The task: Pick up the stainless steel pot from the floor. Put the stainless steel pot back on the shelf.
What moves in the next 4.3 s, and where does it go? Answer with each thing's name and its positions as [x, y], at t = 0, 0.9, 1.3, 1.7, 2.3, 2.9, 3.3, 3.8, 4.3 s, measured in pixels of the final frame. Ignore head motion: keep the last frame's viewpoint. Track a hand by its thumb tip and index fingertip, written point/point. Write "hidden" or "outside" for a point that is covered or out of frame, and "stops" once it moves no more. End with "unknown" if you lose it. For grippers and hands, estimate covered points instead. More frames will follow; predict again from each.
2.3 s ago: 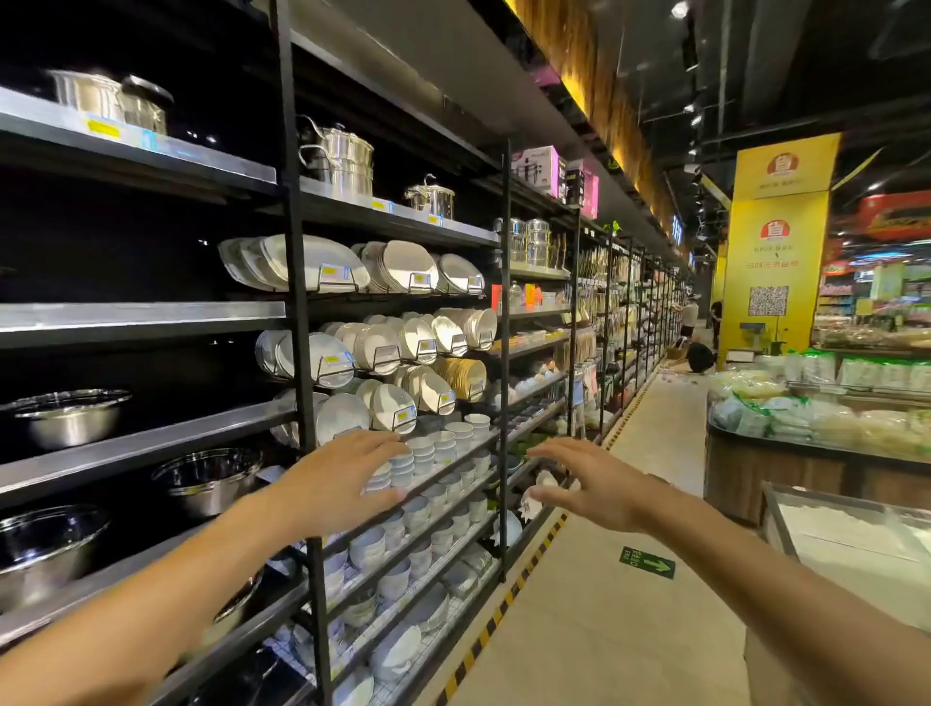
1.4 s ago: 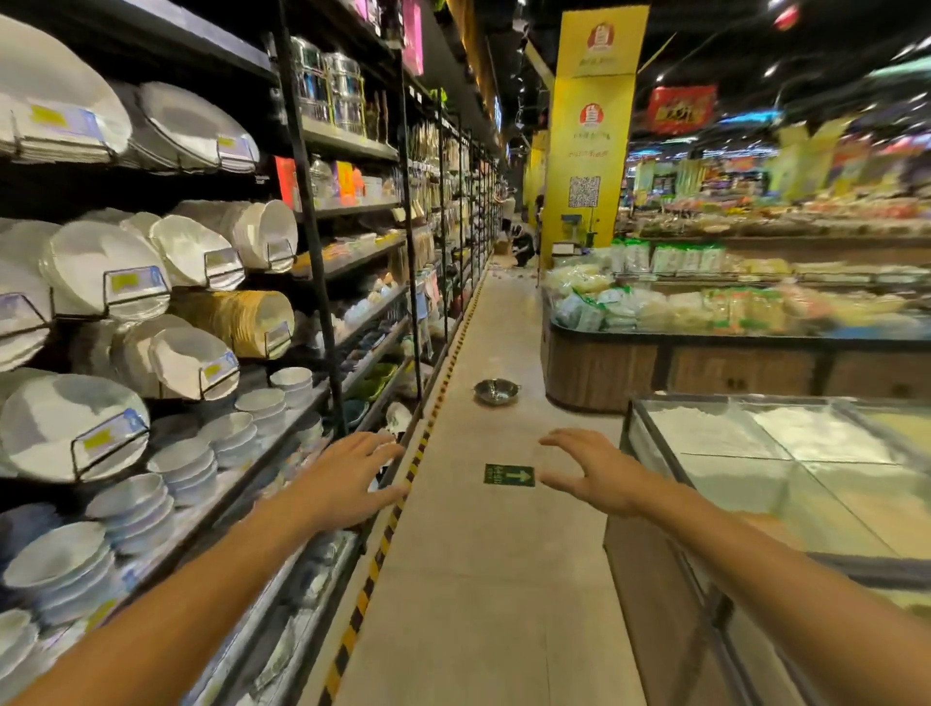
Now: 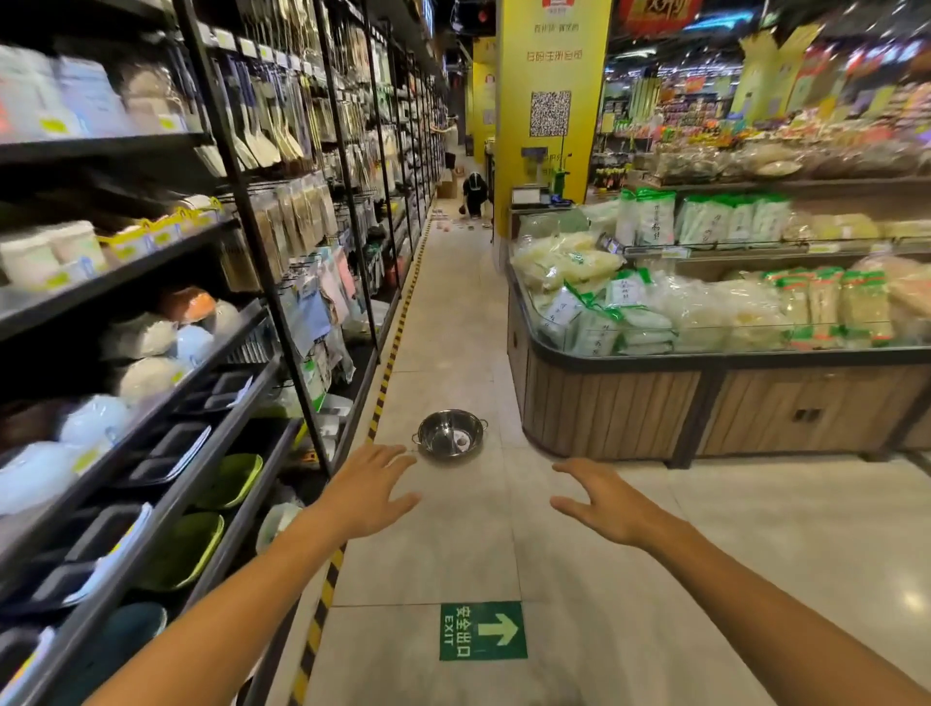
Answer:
divided stainless steel pot: [449, 435] [449, 435] [449, 435] [449, 435] [451, 433] [444, 392] [422, 303] [417, 270] [395, 283]
left hand: [424, 480]/[419, 442] [423, 340]/[417, 333] [422, 329]/[416, 325] [426, 361]/[416, 362] [432, 438]/[413, 433] [419, 396]/[403, 388] [392, 305]/[372, 293] [383, 271]/[363, 256] [373, 288]/[344, 274]
right hand: [550, 490]/[554, 459] [486, 332]/[491, 332] [474, 321]/[478, 320] [473, 361]/[476, 359] [473, 430]/[483, 418] [469, 385]/[478, 374] [451, 299]/[463, 285] [445, 265]/[458, 252] [421, 274]/[417, 258]

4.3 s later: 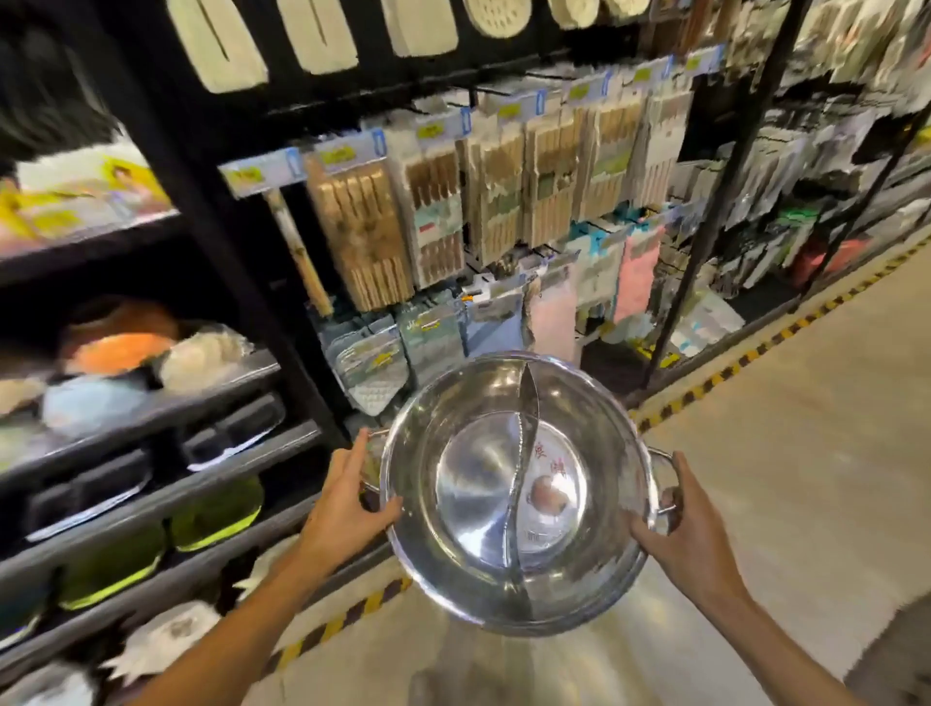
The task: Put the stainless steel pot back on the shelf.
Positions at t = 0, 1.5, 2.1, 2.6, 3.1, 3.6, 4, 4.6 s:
right hand: [620, 519]/[672, 451] outside unknown

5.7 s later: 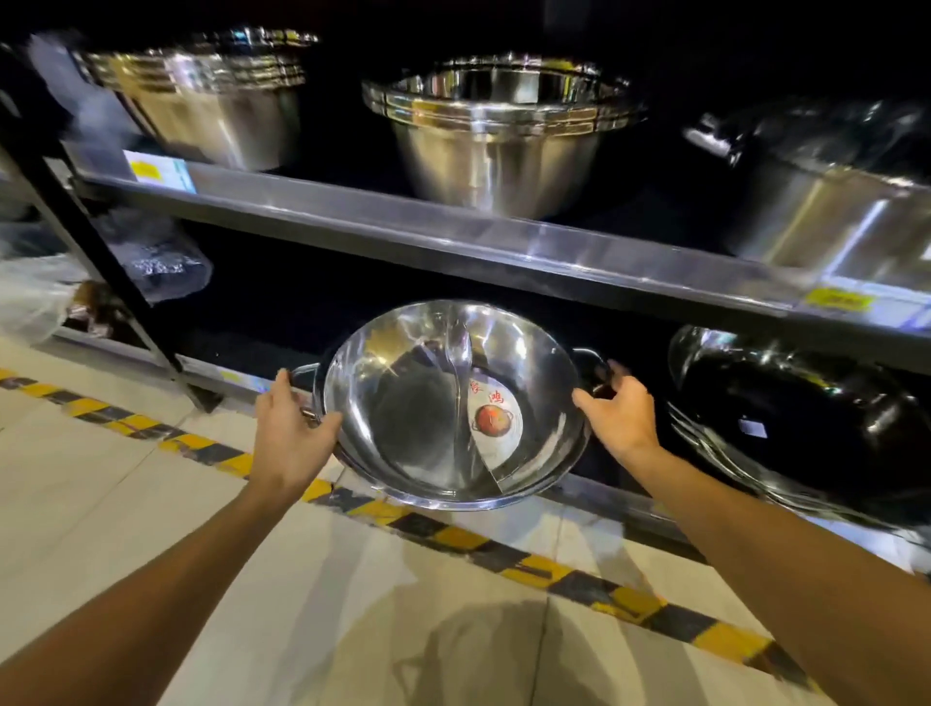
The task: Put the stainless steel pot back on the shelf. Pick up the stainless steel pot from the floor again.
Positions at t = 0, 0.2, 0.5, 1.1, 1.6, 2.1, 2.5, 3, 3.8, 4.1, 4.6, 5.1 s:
divided stainless steel pot: [454, 403] [452, 413] [461, 405] [494, 371] [504, 368] [502, 368] [507, 355] [507, 355] hidden hidden hidden hidden
left hand: [336, 417]/[294, 384] [337, 425]/[307, 393] [346, 414]/[331, 390] [419, 413]/[357, 343] [428, 406]/[384, 357] [438, 411]/[415, 374] [464, 467]/[453, 410] [441, 492]/[427, 432] unknown
right hand: [571, 394]/[608, 366] [561, 423]/[610, 384] [546, 465]/[593, 392] [559, 433]/[585, 394] [558, 419]/[559, 414] [572, 417]/[599, 391] [548, 465]/[546, 417] [533, 465]/[532, 416] unknown

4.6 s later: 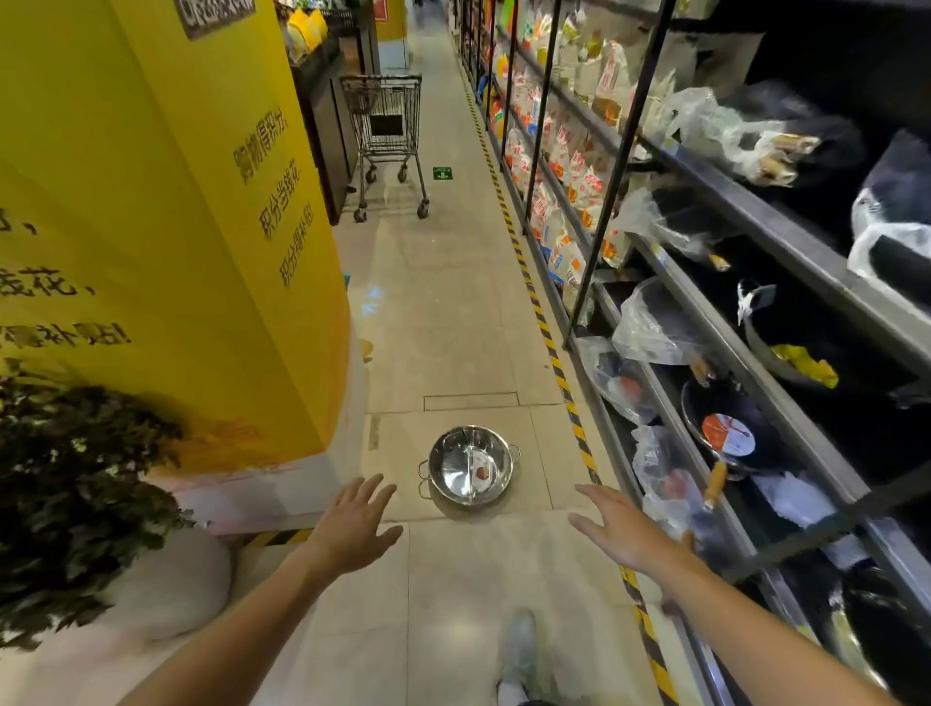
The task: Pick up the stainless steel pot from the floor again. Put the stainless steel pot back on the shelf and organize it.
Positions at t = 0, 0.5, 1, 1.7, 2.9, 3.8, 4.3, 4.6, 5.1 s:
divided stainless steel pot: [470, 466] [470, 466] [470, 466] [470, 461] [505, 298] [604, 454] outside outside outside
left hand: [404, 515]/[391, 473] [426, 392]/[414, 373] [427, 420]/[416, 410] [445, 481]/[419, 463] [450, 300]/[414, 262] [534, 421]/[528, 359] [669, 659]/[674, 542] outside/[734, 601] [665, 667]/[664, 601]
right hand: [569, 507]/[577, 478] [535, 373]/[540, 363] [515, 396]/[521, 391] [505, 465]/[517, 450] [572, 316]/[600, 284] [685, 551]/[754, 533] outside outside outside

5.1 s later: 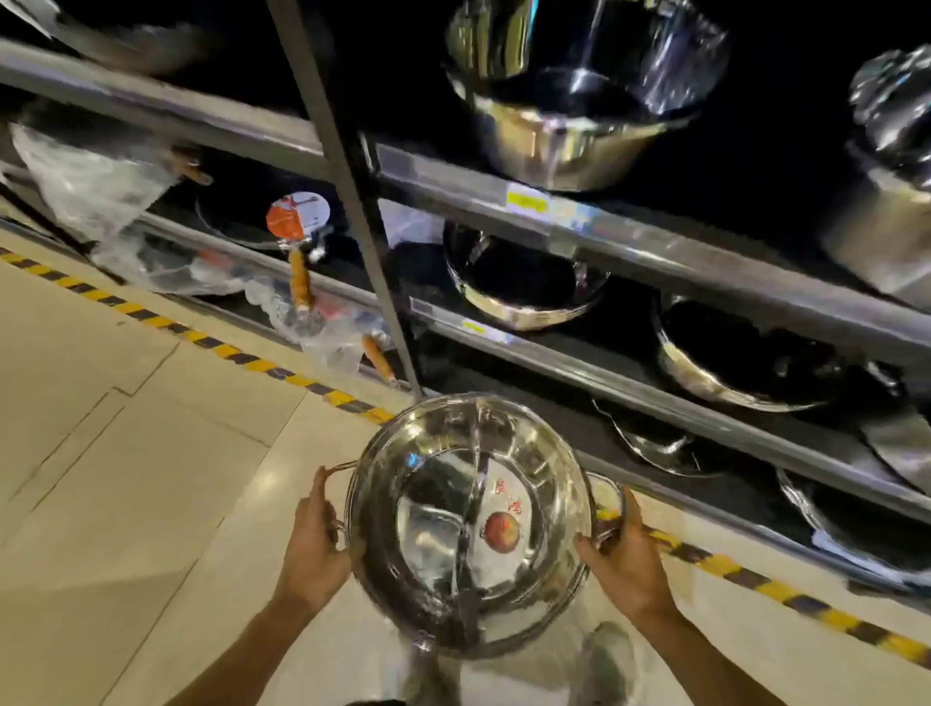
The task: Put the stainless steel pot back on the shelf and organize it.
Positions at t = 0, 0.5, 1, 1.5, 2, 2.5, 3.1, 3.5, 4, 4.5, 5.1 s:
divided stainless steel pot: [470, 524] [493, 446] [514, 403] [510, 383] [518, 366] [516, 368] [517, 372] [517, 357] stops
left hand: [376, 531]/[328, 464] [433, 451]/[407, 427] [455, 420]/[428, 392] [454, 404]/[421, 382] [472, 390]/[437, 365] [473, 396]/[443, 370] [487, 434]/[485, 406] [483, 408]/[476, 382] [496, 417]/[499, 392] [495, 412]/[497, 387] [511, 420]/[515, 393]
right hand: [575, 540]/[617, 485] [566, 442]/[589, 418] [579, 406]/[588, 419] [554, 410]/[560, 407] [555, 401]/[578, 379] [553, 400]/[573, 383] [548, 416]/[557, 393] [539, 408]/[555, 380] [551, 410]/[557, 387] [535, 417]/[543, 389] [549, 429]/[554, 397]

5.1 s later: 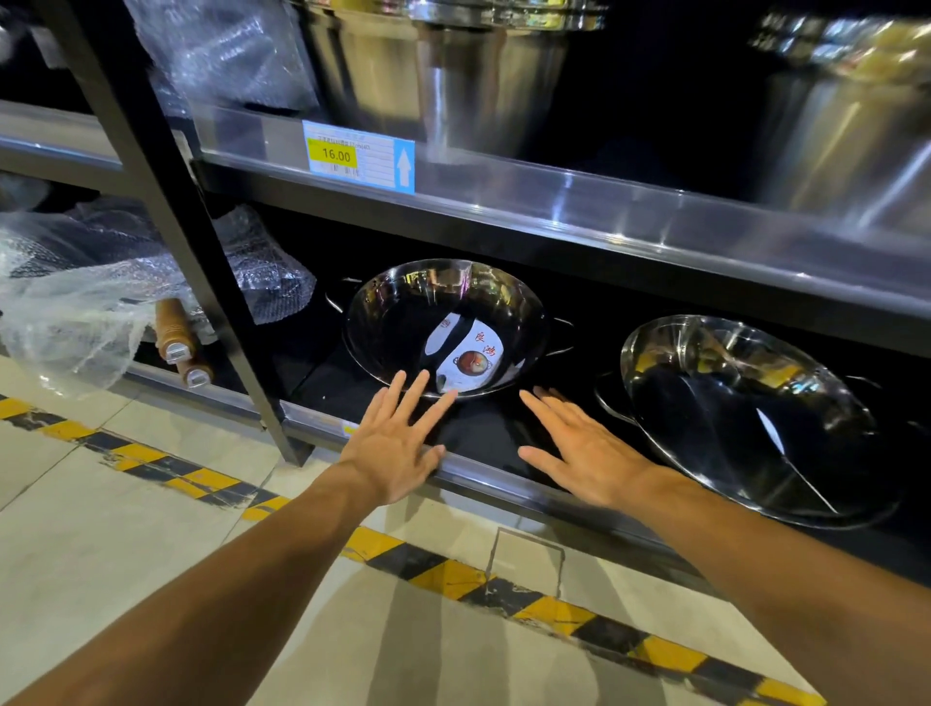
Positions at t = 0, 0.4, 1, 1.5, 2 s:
left hand: [445, 441]/[449, 383] [632, 480]/[638, 416] [661, 492]/[658, 425] [652, 477]/[654, 415] [643, 512]/[669, 446]
right hand: [524, 447]/[526, 387] [697, 450]/[694, 401] [819, 525]/[811, 470] [802, 522]/[799, 467] [740, 523]/[737, 455]

